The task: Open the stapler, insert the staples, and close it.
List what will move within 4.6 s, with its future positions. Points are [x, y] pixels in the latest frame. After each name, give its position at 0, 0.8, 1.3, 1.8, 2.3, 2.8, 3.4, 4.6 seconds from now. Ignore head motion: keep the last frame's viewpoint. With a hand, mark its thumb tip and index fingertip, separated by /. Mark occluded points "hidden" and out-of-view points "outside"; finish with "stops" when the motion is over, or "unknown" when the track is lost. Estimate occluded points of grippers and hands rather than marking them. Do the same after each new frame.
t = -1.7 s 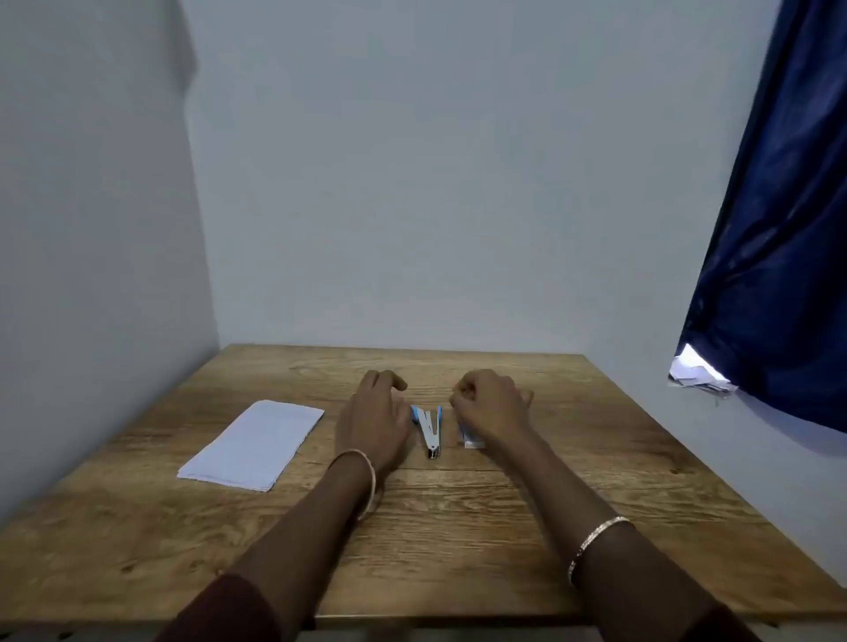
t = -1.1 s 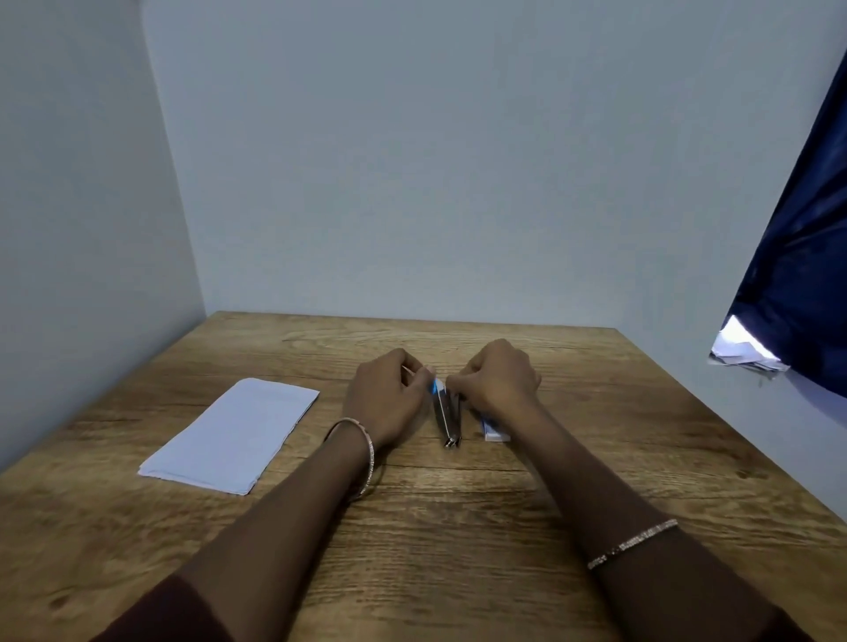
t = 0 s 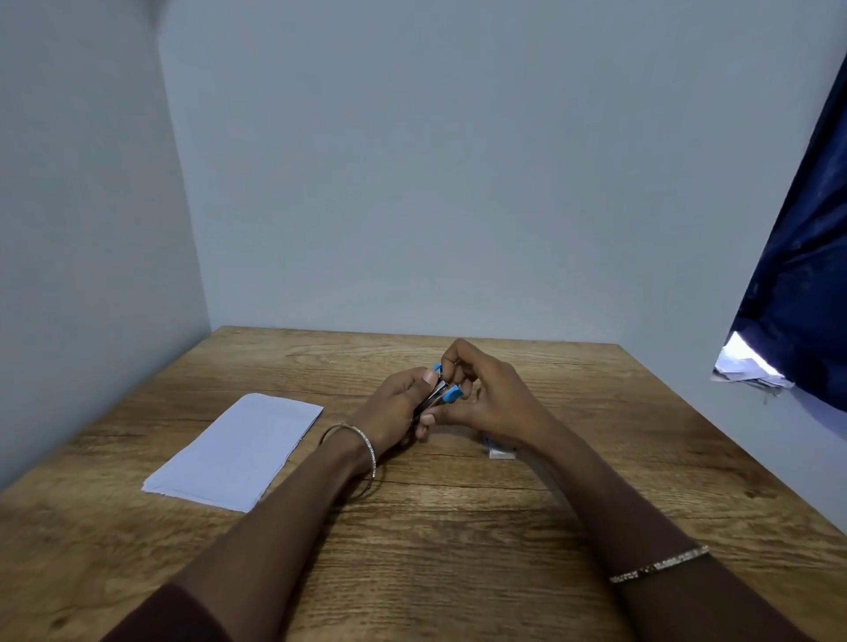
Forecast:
blue and silver stapler: [438, 394] [395, 396] [418, 371] [449, 418] [418, 420] stops
left hand: [433, 367]/[442, 401] [373, 340]/[397, 354] [347, 320]/[407, 354] [432, 355]/[473, 392] [423, 354]/[459, 394] [414, 355]/[442, 373] [404, 356]/[442, 371] [417, 353]/[448, 380]
right hand: [418, 420]/[444, 381] [426, 411]/[452, 387] [464, 368]/[474, 355] [457, 362]/[455, 341] [426, 359]/[428, 353] [421, 375]/[416, 362] [414, 384]/[424, 373] [416, 394]/[431, 373]

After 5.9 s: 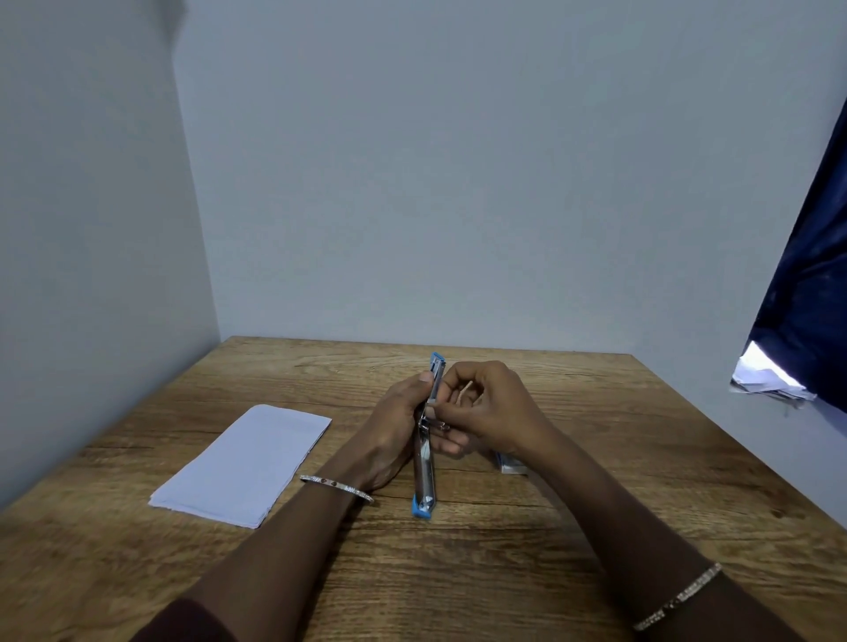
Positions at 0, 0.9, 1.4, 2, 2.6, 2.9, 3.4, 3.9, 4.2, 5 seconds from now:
blue and silver stapler: [425, 436] [426, 428] [424, 429] [420, 438] [403, 455] stops
small blue and white staple box: [511, 463] [511, 463] [511, 463] [511, 463] [506, 443] [483, 400] [461, 360] [447, 353] stops
left hand: [432, 371]/[461, 398] [426, 365]/[446, 388] [423, 364]/[444, 390] [423, 367]/[436, 389] [426, 393]/[408, 383] [422, 391]/[411, 394] [454, 351]/[453, 340] [436, 341]/[438, 343] [425, 340]/[426, 340] [435, 346]/[433, 349]
right hand: [432, 412]/[443, 407] [551, 418]/[535, 416] [544, 437]/[535, 427] [503, 432]/[501, 413] [495, 471]/[485, 421] [473, 429]/[472, 376] [461, 388]/[461, 346] [476, 375]/[469, 361] [484, 371]/[476, 369] [480, 368]/[476, 366]

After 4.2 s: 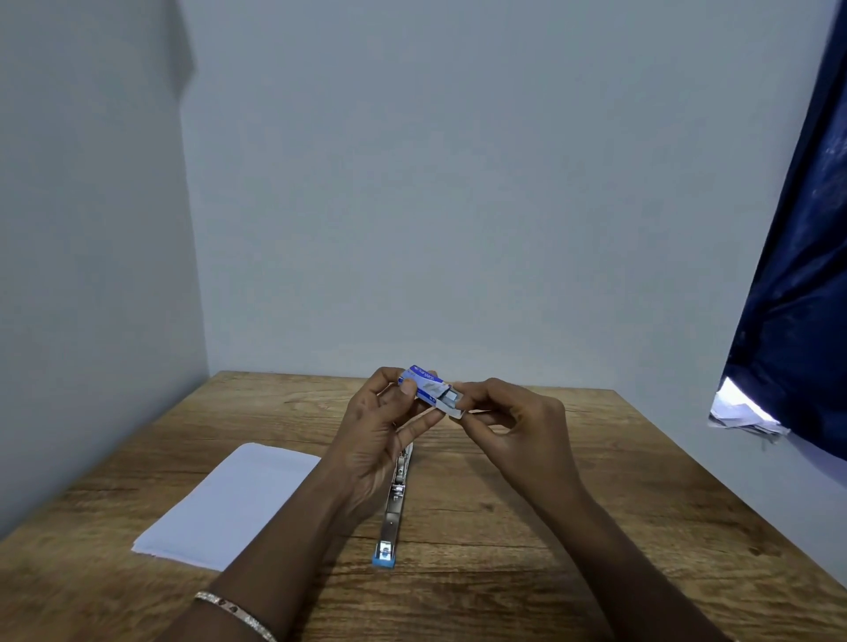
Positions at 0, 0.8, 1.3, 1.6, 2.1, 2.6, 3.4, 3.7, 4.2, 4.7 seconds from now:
small blue and white staple box: [429, 388] [431, 391] [436, 399] [437, 403] [432, 400] [432, 401] [412, 387] [423, 392] [438, 395] [450, 402]
left hand: [415, 381]/[415, 379] [424, 386]/[422, 389] [428, 392]/[429, 395] [427, 398]/[429, 400] [422, 395]/[421, 397] [421, 395]/[424, 398] [402, 384]/[400, 382] [414, 388]/[412, 388] [428, 396]/[412, 384] [445, 405]/[450, 381]
right hand: [471, 410]/[464, 409] [468, 407]/[464, 405] [466, 416]/[461, 413] [470, 417]/[465, 419] [470, 415]/[462, 410] [458, 431]/[455, 419] [505, 414]/[507, 404] [461, 415]/[463, 407] [464, 409]/[463, 412] [467, 412]/[454, 411]

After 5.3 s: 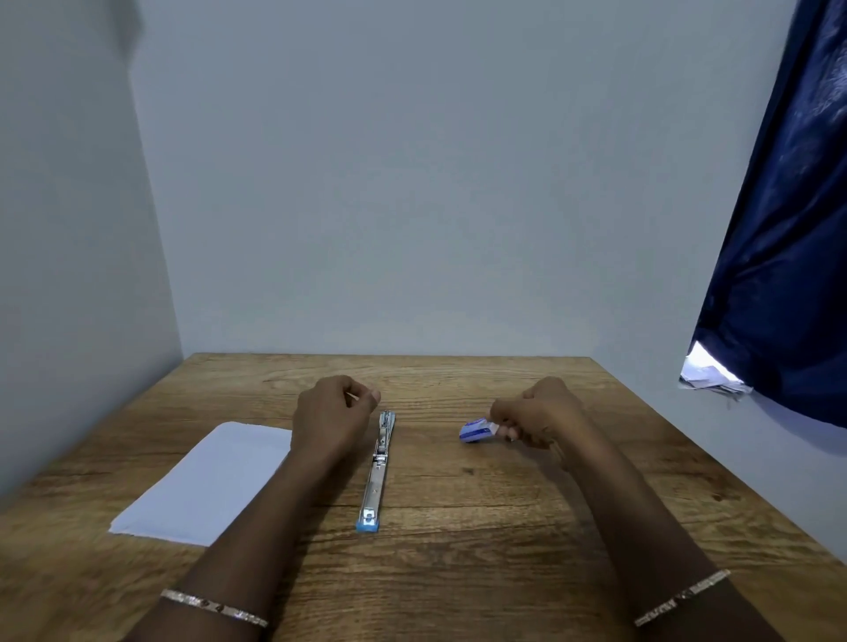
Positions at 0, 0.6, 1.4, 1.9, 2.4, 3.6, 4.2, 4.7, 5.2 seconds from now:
blue and silver stapler: [379, 466] [379, 469] [397, 470] [410, 448] [383, 437] [411, 449] [409, 459] [410, 453] [412, 449]
small blue and white staple box: [478, 430] [472, 448] stops
small strip of metal staples: hidden hidden [428, 413] [433, 392] hidden hidden hidden hidden [410, 397]
left hand: [374, 386]/[370, 394] [410, 417]/[376, 427] [406, 411]/[379, 437] [424, 391]/[403, 400] [393, 359]/[392, 389] [411, 370]/[434, 373] [419, 387]/[460, 404] [415, 376]/[442, 386] [406, 379]/[452, 390]
right hand: [494, 418]/[500, 425] [493, 428]/[506, 435] [414, 424]/[416, 422] [413, 403]/[411, 402] [430, 383]/[429, 380] [415, 407]/[415, 392] [413, 415]/[411, 401] [412, 408]/[412, 398] [415, 398]/[413, 391]

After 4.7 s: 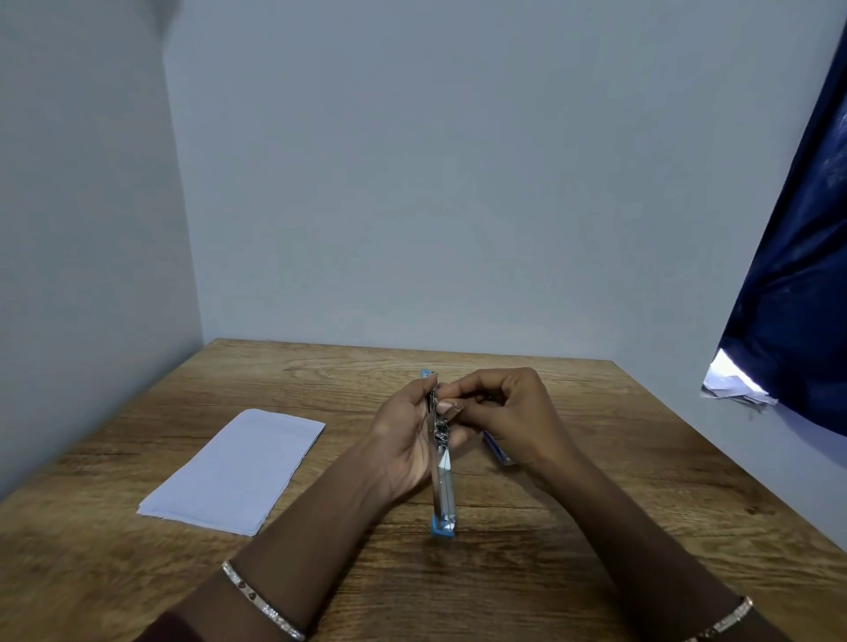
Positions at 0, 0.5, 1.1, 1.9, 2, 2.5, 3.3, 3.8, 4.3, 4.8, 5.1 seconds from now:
blue and silver stapler: [441, 450] [442, 447] [440, 444] [447, 440] [443, 436] [444, 420] [452, 425] stops
left hand: [444, 373]/[469, 384] [433, 375]/[479, 388] [436, 373]/[444, 387] [429, 367]/[463, 386] [420, 364]/[437, 379] [415, 349]/[455, 363] [440, 352]/[451, 347] [440, 358]/[447, 373] [440, 358]/[447, 371] [434, 353]/[451, 366] [432, 351]/[452, 362]
right hand: [442, 405]/[442, 394] [444, 395]/[443, 388] [441, 405]/[440, 400] [448, 394]/[439, 383] [465, 368]/[455, 368] [437, 408]/[434, 400] [445, 389]/[443, 391] [446, 395]/[443, 395] [436, 404]/[442, 394] [443, 396]/[444, 383] [449, 390]/[446, 382]

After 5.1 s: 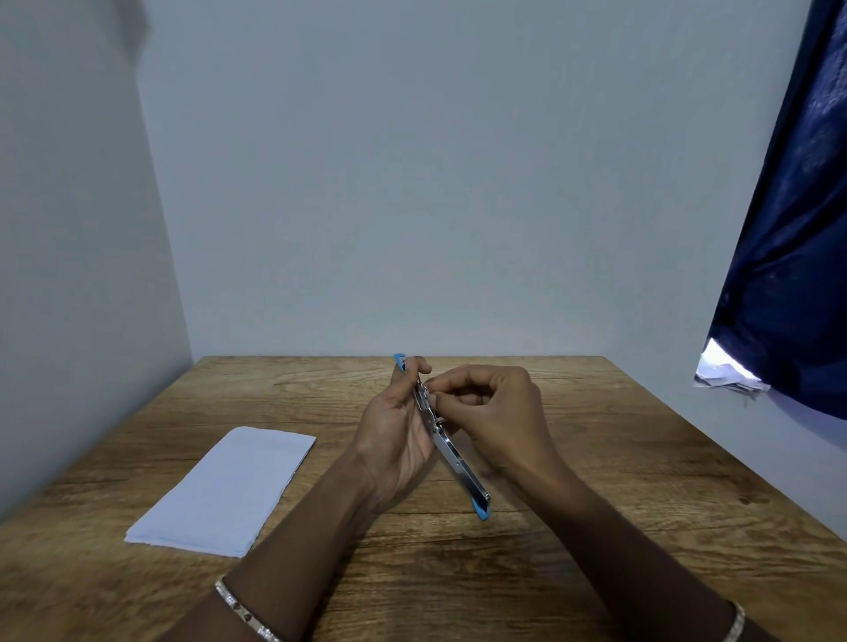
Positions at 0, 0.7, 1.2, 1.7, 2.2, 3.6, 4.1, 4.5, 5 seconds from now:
blue and silver stapler: [439, 436] [453, 449] [442, 439] [446, 444] [443, 443] [445, 449] [418, 424] [402, 403] [438, 385]
left hand: [418, 358]/[437, 369] [423, 378]/[443, 388] [401, 379]/[424, 383] [407, 376]/[448, 374] [410, 381]/[448, 382] [419, 374]/[449, 362] [379, 365]/[412, 349] [374, 359]/[408, 342] [475, 390]/[458, 357]
right hand: [436, 397]/[433, 389] [432, 413]/[437, 406] [447, 360]/[429, 385] [438, 367]/[410, 391] [445, 366]/[415, 399] [427, 400]/[417, 380] [457, 417]/[422, 378] [419, 412]/[420, 396] [431, 400]/[419, 388]

